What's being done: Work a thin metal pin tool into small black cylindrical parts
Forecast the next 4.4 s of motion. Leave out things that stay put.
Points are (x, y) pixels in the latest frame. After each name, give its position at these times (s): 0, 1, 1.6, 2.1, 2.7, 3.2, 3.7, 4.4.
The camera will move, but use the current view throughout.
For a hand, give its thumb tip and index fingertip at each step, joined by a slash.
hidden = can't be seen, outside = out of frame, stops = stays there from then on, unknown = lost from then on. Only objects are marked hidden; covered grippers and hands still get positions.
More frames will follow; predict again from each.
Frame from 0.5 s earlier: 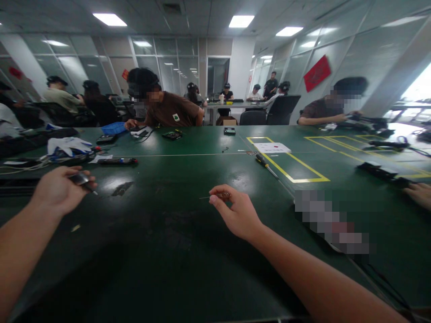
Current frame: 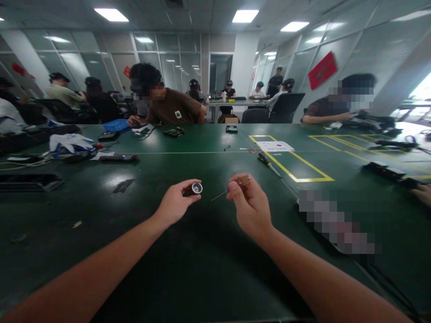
thin metal pin tool: (229, 189) (213, 199) (214, 197) (213, 198) (214, 199) (212, 199) stops
black cylinder with silver rim: (194, 188) (195, 197) stops
right hand: (231, 183)/(228, 184) (214, 202)/(210, 199) (215, 200)/(210, 198) (214, 201)/(209, 199) (215, 201)/(211, 199) (214, 202)/(209, 200) stops

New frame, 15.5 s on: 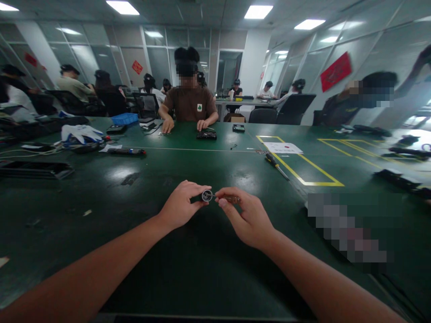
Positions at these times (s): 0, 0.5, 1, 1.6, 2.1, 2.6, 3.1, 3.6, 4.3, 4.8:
thin metal pin tool: (220, 197) (220, 198) (222, 195) (221, 197) (221, 194) (224, 193) (225, 191) (225, 189) (227, 189) (223, 193)
left hand: (209, 200)/(214, 191) (208, 200)/(213, 189) (208, 200)/(212, 188) (207, 200)/(211, 188) (206, 199)/(210, 186) (204, 197)/(207, 186) (202, 194)/(209, 185) (202, 196)/(208, 187) (203, 197)/(206, 188) (203, 200)/(205, 192)
right hand: (222, 201)/(216, 198) (221, 201)/(215, 198) (224, 199)/(218, 196) (222, 202)/(215, 199) (223, 198)/(217, 195) (225, 195)/(219, 192) (226, 190)/(221, 189) (225, 188)/(221, 187) (229, 188)/(225, 187) (224, 193)/(219, 192)

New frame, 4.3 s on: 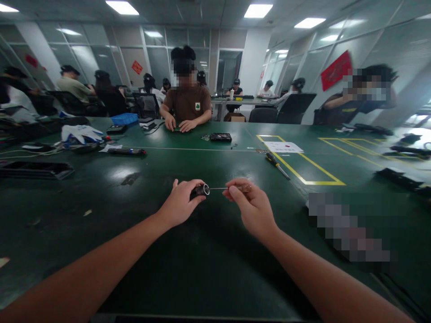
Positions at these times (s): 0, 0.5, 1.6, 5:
left hand: (203, 196)/(206, 187) (203, 200)/(205, 191) (217, 199)/(215, 194) unknown

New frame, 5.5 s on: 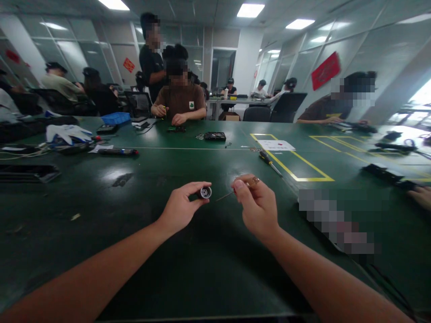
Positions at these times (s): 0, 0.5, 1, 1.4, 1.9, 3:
thin metal pin tool: (235, 190) (223, 193) (220, 198) (219, 198) (220, 199) (215, 203)
right hand: (236, 182)/(232, 190) (223, 193)/(219, 192) (219, 200)/(214, 200) (218, 199)/(213, 199) (219, 200)/(213, 200) (216, 204)/(210, 204)

